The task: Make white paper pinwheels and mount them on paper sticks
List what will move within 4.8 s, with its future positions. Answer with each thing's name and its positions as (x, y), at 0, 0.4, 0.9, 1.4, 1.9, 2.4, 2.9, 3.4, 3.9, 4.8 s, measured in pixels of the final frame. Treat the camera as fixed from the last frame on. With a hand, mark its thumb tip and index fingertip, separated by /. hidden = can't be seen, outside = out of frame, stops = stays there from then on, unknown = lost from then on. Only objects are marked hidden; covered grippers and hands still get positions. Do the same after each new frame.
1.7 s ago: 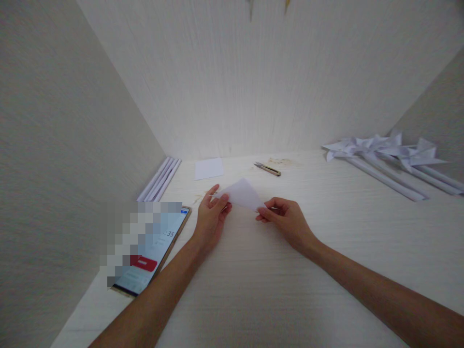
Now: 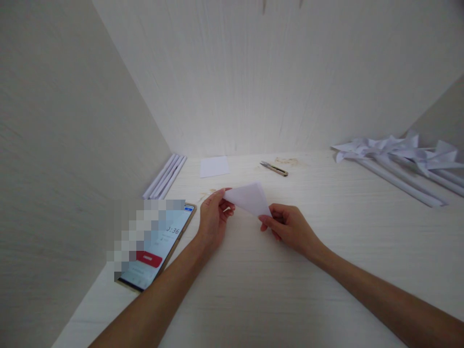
folded white paper triangle: (251, 198) (251, 197) (251, 197) (251, 198) (249, 198) (247, 197) (250, 195) (264, 197) (259, 196) (267, 191)
left hand: (227, 189)/(231, 191) (226, 189)/(231, 190) (225, 188)/(230, 190) (224, 188)/(230, 190) (222, 188)/(231, 189) (219, 189)/(227, 192) (222, 191)/(227, 194) (261, 216)/(260, 223) (259, 209)/(262, 218) (264, 214)/(259, 226)
right hand: (260, 217)/(264, 226) (259, 216)/(264, 226) (258, 218)/(264, 226) (257, 218)/(264, 226) (259, 218)/(263, 226) (257, 217)/(261, 226) (259, 211)/(265, 220) (283, 190)/(293, 204) (264, 205)/(268, 215) (266, 202)/(272, 215)

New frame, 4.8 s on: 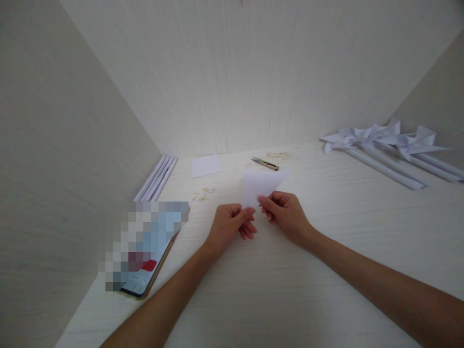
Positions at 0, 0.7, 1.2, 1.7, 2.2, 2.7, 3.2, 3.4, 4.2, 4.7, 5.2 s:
folded white paper triangle: (258, 186) (254, 192) (250, 196) (250, 200) (247, 201) (246, 202) (246, 202) (244, 202) (253, 197) (267, 188) (272, 184)
left hand: (257, 208)/(253, 220) (261, 211)/(260, 219) (259, 211)/(260, 220) (261, 212)/(260, 213) (258, 209)/(258, 210) (258, 210)/(257, 213) (258, 211)/(257, 216) (255, 210)/(256, 215) (259, 211)/(257, 215) (259, 211)/(254, 218) (236, 194)/(243, 205)
right hand: (258, 196)/(265, 209) (257, 201)/(263, 212) (260, 196)/(268, 209) (263, 194)/(272, 207) (255, 202)/(264, 212) (261, 195)/(268, 208) (277, 181)/(271, 208) (272, 184)/(270, 208) (262, 196)/(270, 211) (279, 185)/(284, 200) (289, 177)/(293, 194)

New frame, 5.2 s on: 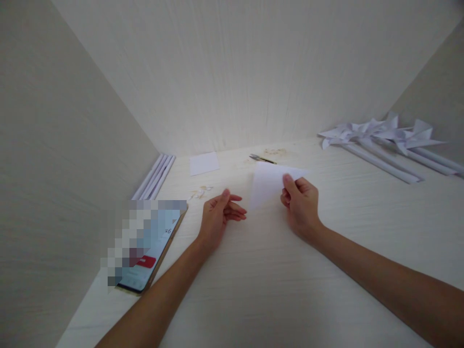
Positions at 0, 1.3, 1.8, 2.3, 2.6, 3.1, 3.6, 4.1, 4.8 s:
folded white paper triangle: (270, 181) (258, 191) (250, 191) (257, 187) (292, 169) (247, 194) (229, 185) stops
small metal thread snips: (262, 159) (262, 159) (262, 159) (262, 159) (262, 159) (262, 159) (262, 159) (259, 160) (262, 192)
left hand: (234, 190)/(241, 201) (259, 214)/(252, 222) (256, 211)/(254, 219) (255, 209)/(252, 218) (248, 204)/(245, 210) (251, 204)/(252, 213) (233, 190)/(236, 198) stops
right hand: (286, 173)/(291, 190) (292, 169)/(296, 186) (263, 187)/(267, 202) (262, 191)/(265, 206) (296, 171)/(304, 188) (262, 192)/(265, 205) (267, 155)/(267, 159) (256, 159)/(265, 157) (263, 189)/(255, 202)

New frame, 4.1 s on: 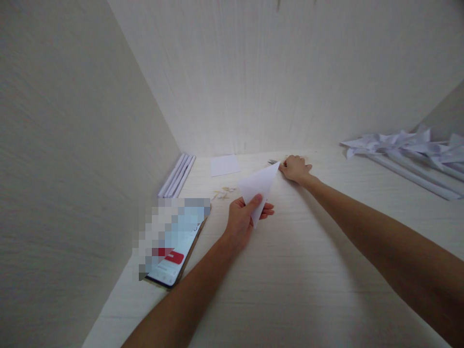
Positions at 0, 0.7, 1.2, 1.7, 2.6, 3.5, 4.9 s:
folded white paper triangle: (257, 188) (259, 186) (262, 189) (262, 189) (262, 190) (261, 190) (267, 193)
small metal thread snips: (281, 165) (294, 197) (286, 209) (286, 209) (286, 208) (285, 210) (286, 214)
left hand: (262, 194)/(266, 202) (265, 195)/(265, 202) (269, 197)/(268, 204) (270, 197)/(268, 204) (270, 198)/(268, 204) (267, 196)/(266, 201) (269, 201)/(268, 207)
right hand: (278, 164)/(285, 163) (295, 194)/(284, 207) (287, 212)/(287, 224) (286, 211)/(288, 225) (288, 211)/(290, 224) (286, 211)/(289, 226) (287, 217)/(294, 232)

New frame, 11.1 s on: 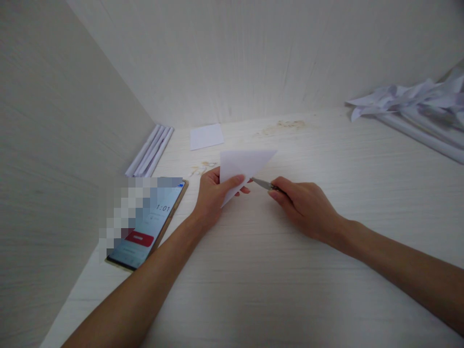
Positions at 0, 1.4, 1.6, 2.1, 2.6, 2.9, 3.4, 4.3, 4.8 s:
small metal thread snips: (271, 187) (270, 186) (270, 186) (270, 187) (270, 187) (269, 186) (267, 184) (268, 184) (298, 159)
right hand: (270, 190)/(272, 196) (271, 191)/(273, 195) (271, 191)/(273, 195) (271, 191)/(273, 195) (269, 191)/(272, 194) (270, 190)/(273, 191) (268, 189)/(272, 189) (269, 188)/(271, 192) (295, 166)/(284, 166)

